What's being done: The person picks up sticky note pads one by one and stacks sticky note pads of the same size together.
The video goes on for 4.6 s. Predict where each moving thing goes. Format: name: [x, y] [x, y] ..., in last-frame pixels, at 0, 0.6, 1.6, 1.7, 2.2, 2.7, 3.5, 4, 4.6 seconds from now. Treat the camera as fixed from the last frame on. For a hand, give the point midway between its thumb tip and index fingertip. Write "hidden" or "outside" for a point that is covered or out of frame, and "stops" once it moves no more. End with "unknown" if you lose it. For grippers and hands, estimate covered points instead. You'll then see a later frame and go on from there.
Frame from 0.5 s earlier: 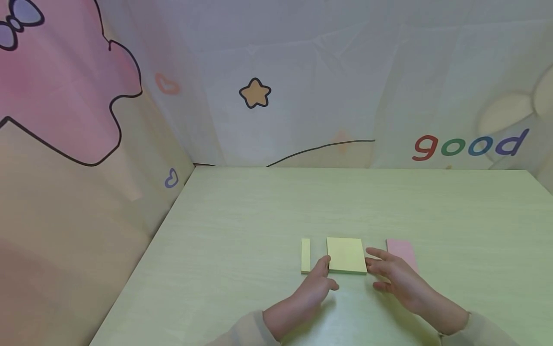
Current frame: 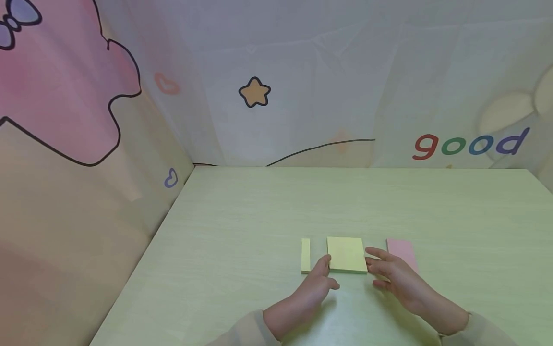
right hand: [362, 251] [362, 248] [361, 251] [360, 251] [360, 251] [366, 235] [366, 224] unknown

